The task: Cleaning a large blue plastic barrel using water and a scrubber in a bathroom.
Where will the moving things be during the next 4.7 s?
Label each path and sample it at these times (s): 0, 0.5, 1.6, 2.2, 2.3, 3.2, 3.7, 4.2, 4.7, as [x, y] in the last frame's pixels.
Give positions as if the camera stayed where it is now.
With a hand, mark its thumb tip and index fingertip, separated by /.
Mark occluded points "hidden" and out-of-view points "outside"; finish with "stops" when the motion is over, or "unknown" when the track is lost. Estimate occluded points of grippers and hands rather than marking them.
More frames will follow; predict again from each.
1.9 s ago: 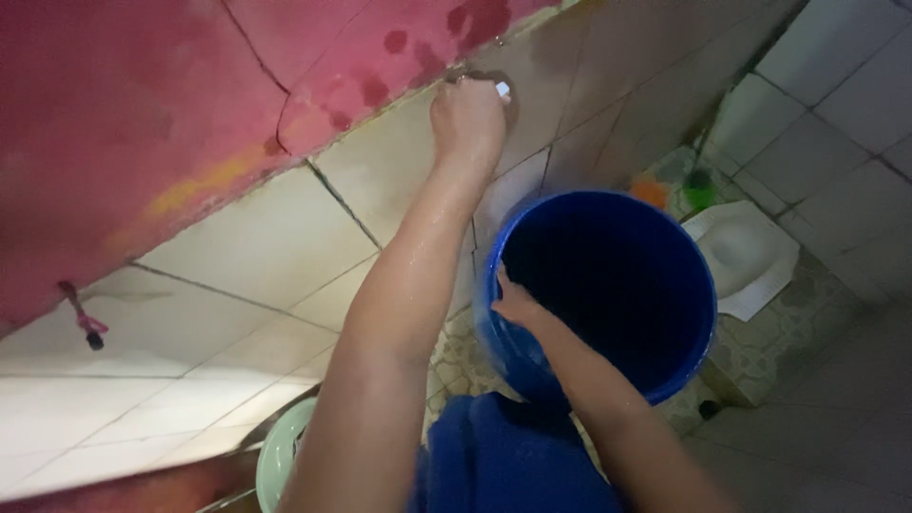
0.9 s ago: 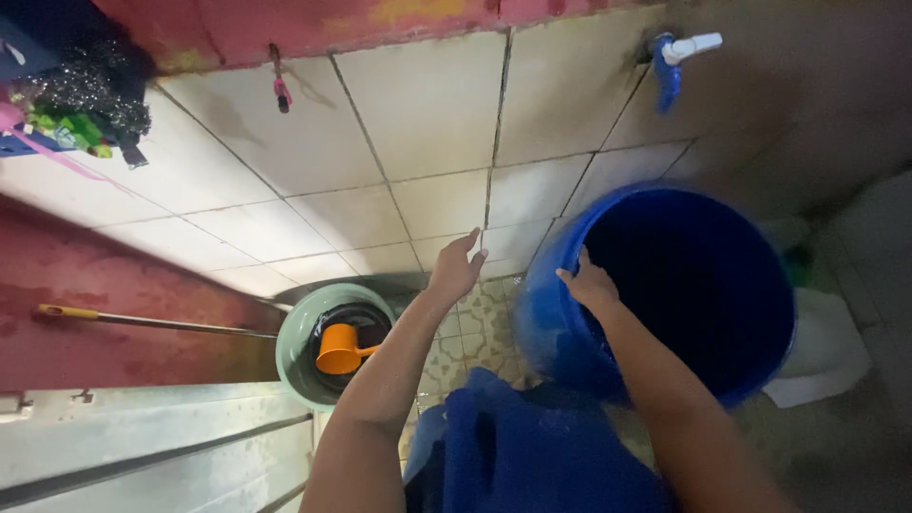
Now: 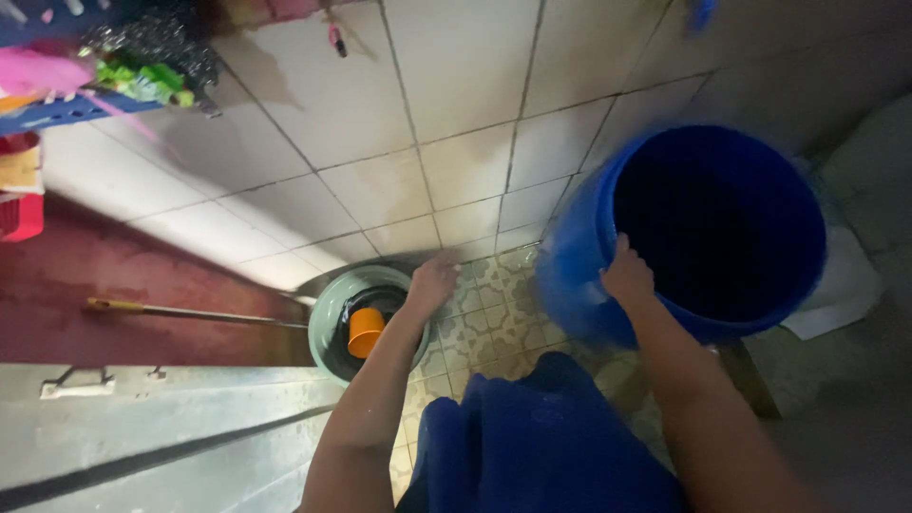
large blue plastic barrel: [687, 239] [655, 255] [628, 277] [667, 300] [711, 299] [867, 313] [823, 293] [772, 293] [768, 303]
left hand: [460, 268]/[457, 259] [506, 273]/[500, 250] [522, 295]/[513, 252] [548, 342]/[552, 329] [573, 335]/[575, 324] [676, 310]/[662, 298] [623, 303]/[619, 290] [620, 287]/[614, 284] [603, 288]/[605, 283]
right hand: [603, 268]/[628, 231] [673, 283]/[691, 271] [718, 332]/[729, 329] [772, 317]/[794, 308] [825, 315]/[854, 305] [754, 318]/[798, 293] [703, 286]/[729, 263] [651, 287]/[678, 268] [616, 291]/[640, 275]

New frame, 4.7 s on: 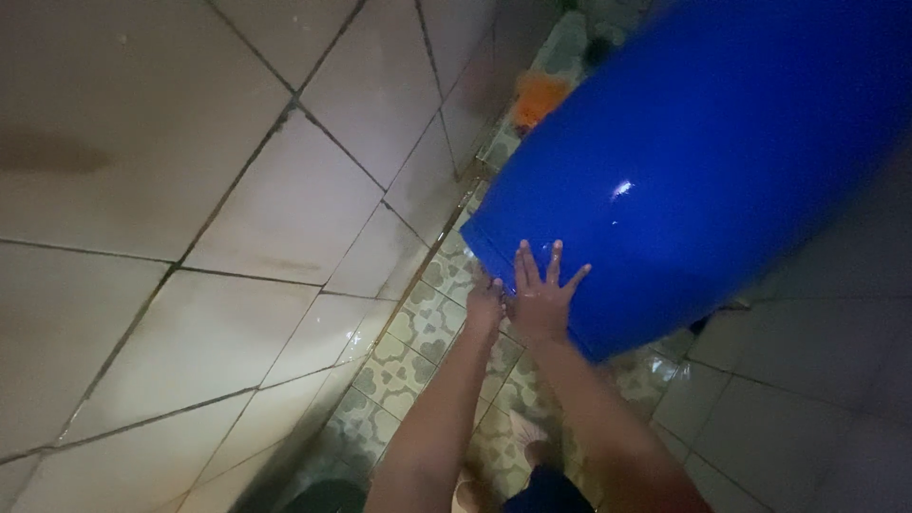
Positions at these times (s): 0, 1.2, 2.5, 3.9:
large blue plastic barrel: [698, 171] [703, 176] [754, 155] [633, 431]
left hand: [499, 282]/[499, 270] [500, 280]/[507, 283] [589, 272]/[600, 279] [395, 435]/[380, 391]
right hand: [510, 289]/[521, 250] [510, 294]/[523, 253] [618, 296]/[638, 236] [895, 329]/[884, 284]

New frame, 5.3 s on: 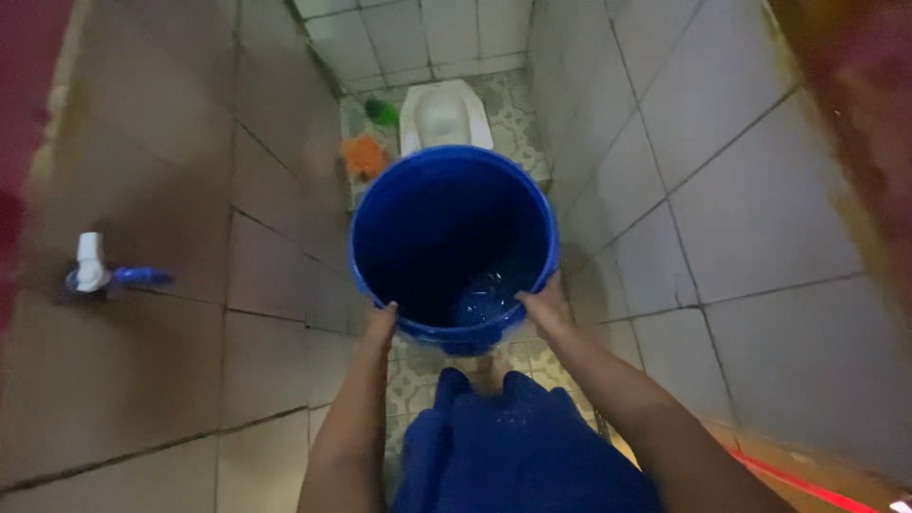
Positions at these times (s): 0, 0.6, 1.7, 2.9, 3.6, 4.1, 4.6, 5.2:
large blue plastic barrel: [453, 249] [474, 250] [565, 334] [713, 462] [765, 443] [771, 430] [751, 482] [763, 483]
left hand: [394, 303]/[379, 296] [395, 271]/[391, 275] [512, 260]/[514, 255] [669, 368]/[676, 347] [714, 353]/[722, 320] [689, 381]/[717, 362] [667, 384]/[699, 375] [673, 387]/[699, 380]
right hand: [518, 296]/[540, 271] [539, 294]/[575, 271] [617, 429]/[629, 421] outside [665, 416]/[677, 410] [726, 440]/[736, 441] [755, 450]/[764, 454] [679, 395]/[709, 423]

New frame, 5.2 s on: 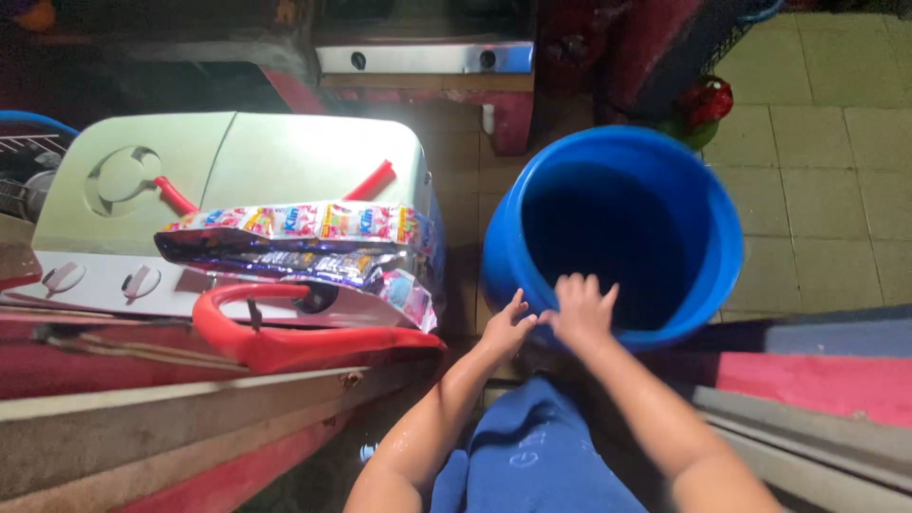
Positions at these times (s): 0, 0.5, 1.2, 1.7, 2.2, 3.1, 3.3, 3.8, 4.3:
large blue plastic barrel: [613, 239] [678, 199] outside outside hidden hidden hidden hidden hidden
left hand: [535, 321]/[519, 292] [514, 333]/[500, 299] [578, 392]/[579, 371] outside outside outside unknown
right hand: [542, 320]/[565, 287] [572, 222]/[602, 202] [602, 417]/[618, 395] outside outside outside unknown

